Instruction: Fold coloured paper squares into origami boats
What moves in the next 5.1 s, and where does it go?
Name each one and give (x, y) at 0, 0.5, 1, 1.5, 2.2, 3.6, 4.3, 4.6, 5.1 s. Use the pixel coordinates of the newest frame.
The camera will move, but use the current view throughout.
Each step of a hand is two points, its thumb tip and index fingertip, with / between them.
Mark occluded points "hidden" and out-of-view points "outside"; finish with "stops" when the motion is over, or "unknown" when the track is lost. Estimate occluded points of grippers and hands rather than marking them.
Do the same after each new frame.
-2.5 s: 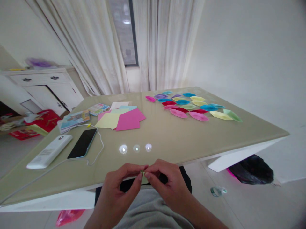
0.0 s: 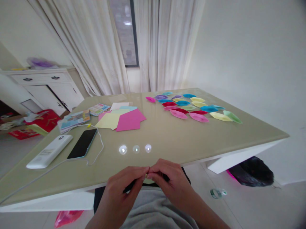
light green origami boat: (148, 179) (148, 180) (145, 177) (143, 168) (143, 188) (145, 175) (140, 176) (142, 171) (144, 172)
left hand: (143, 176)/(151, 169) (143, 176)/(150, 168) (138, 171)/(141, 167) (126, 168)/(128, 166) (117, 187)/(121, 182) (127, 175)/(130, 175) (120, 172)/(122, 177) (120, 171)/(121, 175) (121, 171)/(123, 174)
right hand: (148, 174)/(146, 178) (147, 172)/(147, 176) (148, 176)/(147, 178) (153, 174)/(155, 177) (162, 186)/(165, 187) (162, 158)/(162, 168) (161, 165)/(160, 172) (169, 150)/(170, 145) (225, 133)/(226, 130)

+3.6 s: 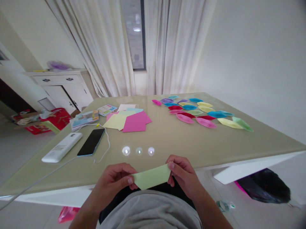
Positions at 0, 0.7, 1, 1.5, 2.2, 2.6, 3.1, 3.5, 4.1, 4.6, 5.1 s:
light green origami boat: (152, 177) (147, 178) (148, 173) (150, 174) (146, 175) (150, 169) (148, 161) (148, 161) (152, 163) (153, 164) (152, 166)
left hand: (134, 176)/(136, 176) (127, 172)/(129, 178) (127, 171)/(128, 175) (128, 171)/(129, 175) (127, 170)/(128, 172) (131, 165)/(132, 160) (149, 174)/(153, 170) (147, 176)/(148, 174) (147, 176)/(149, 171) (147, 176)/(152, 169) (148, 176)/(153, 170)
right hand: (169, 162)/(168, 172) (167, 168)/(166, 176) (175, 154)/(176, 149) (235, 140)/(236, 138) (163, 173)/(162, 180) (158, 172)/(161, 177) (151, 181)/(148, 176) (154, 174)/(152, 174) (153, 174)/(152, 176) stops

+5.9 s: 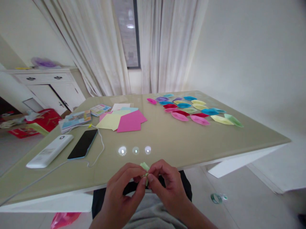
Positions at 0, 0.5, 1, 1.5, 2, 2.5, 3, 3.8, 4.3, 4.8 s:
light green origami boat: (145, 169) (146, 174) (146, 176) (146, 182) (144, 185) (146, 174) (145, 173) (147, 163) (156, 142) (197, 103)
left hand: (143, 177)/(146, 178) (144, 177)/(144, 182) (144, 176)/(145, 177) (145, 175)/(145, 180) (146, 174)/(143, 176) (137, 175)/(139, 175) (135, 170)/(132, 177) (125, 158)/(130, 158) (136, 130)/(136, 126) (136, 132)/(134, 126)
right hand: (148, 176)/(148, 178) (148, 178)/(149, 179) (148, 177)/(149, 179) (148, 175)/(149, 178) (149, 174)/(149, 176) (162, 158)/(161, 163) (161, 157)/(159, 162) (165, 157)/(162, 162) (169, 143)/(166, 146) (166, 109)/(166, 107)

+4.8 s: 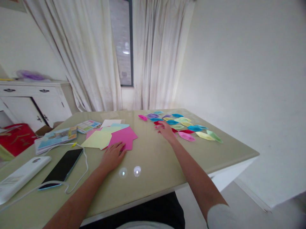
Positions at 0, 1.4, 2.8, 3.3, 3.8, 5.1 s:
bright pink paper square: (121, 139) (140, 135) (141, 137) (141, 137) (141, 137) (138, 131)
blue paper square: hidden hidden (107, 146) (107, 138) (114, 142) (134, 133)
pale yellow paper square: (97, 139) (104, 138) (92, 138) stops
left hand: (125, 150)/(124, 143) (108, 144)/(104, 140) (106, 147)/(104, 144) (107, 142)/(104, 139) (112, 143)/(108, 143) (125, 140)/(127, 140)
right hand: (155, 126)/(156, 124) (146, 140)/(147, 136) (146, 141)/(147, 138) unknown

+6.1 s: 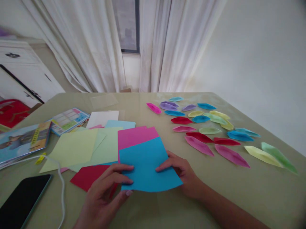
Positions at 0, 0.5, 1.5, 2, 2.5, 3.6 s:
blue paper square: (147, 167) (150, 143) (125, 142) stops
red paper square: (96, 179) (107, 178) (106, 183) (107, 184) (153, 200) (145, 177)
left hand: (128, 187)/(129, 185) (118, 174)/(114, 173) (112, 172)/(115, 174) (115, 177)/(116, 176) (126, 204)/(140, 193) (129, 197)/(140, 191)
right hand: (163, 180)/(157, 171) (160, 164)/(159, 143) (154, 174)/(148, 159) (153, 177)/(147, 165) (156, 201)/(150, 194) (165, 181)/(159, 180)

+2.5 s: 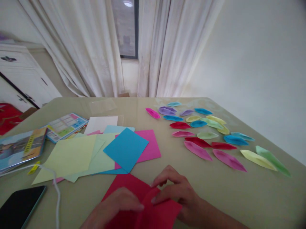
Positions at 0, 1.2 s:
red paper square: (155, 210) (145, 185)
left hand: (127, 216)/(141, 203) (130, 208)/(141, 201)
right hand: (158, 211)/(152, 204) (167, 188)/(160, 188)

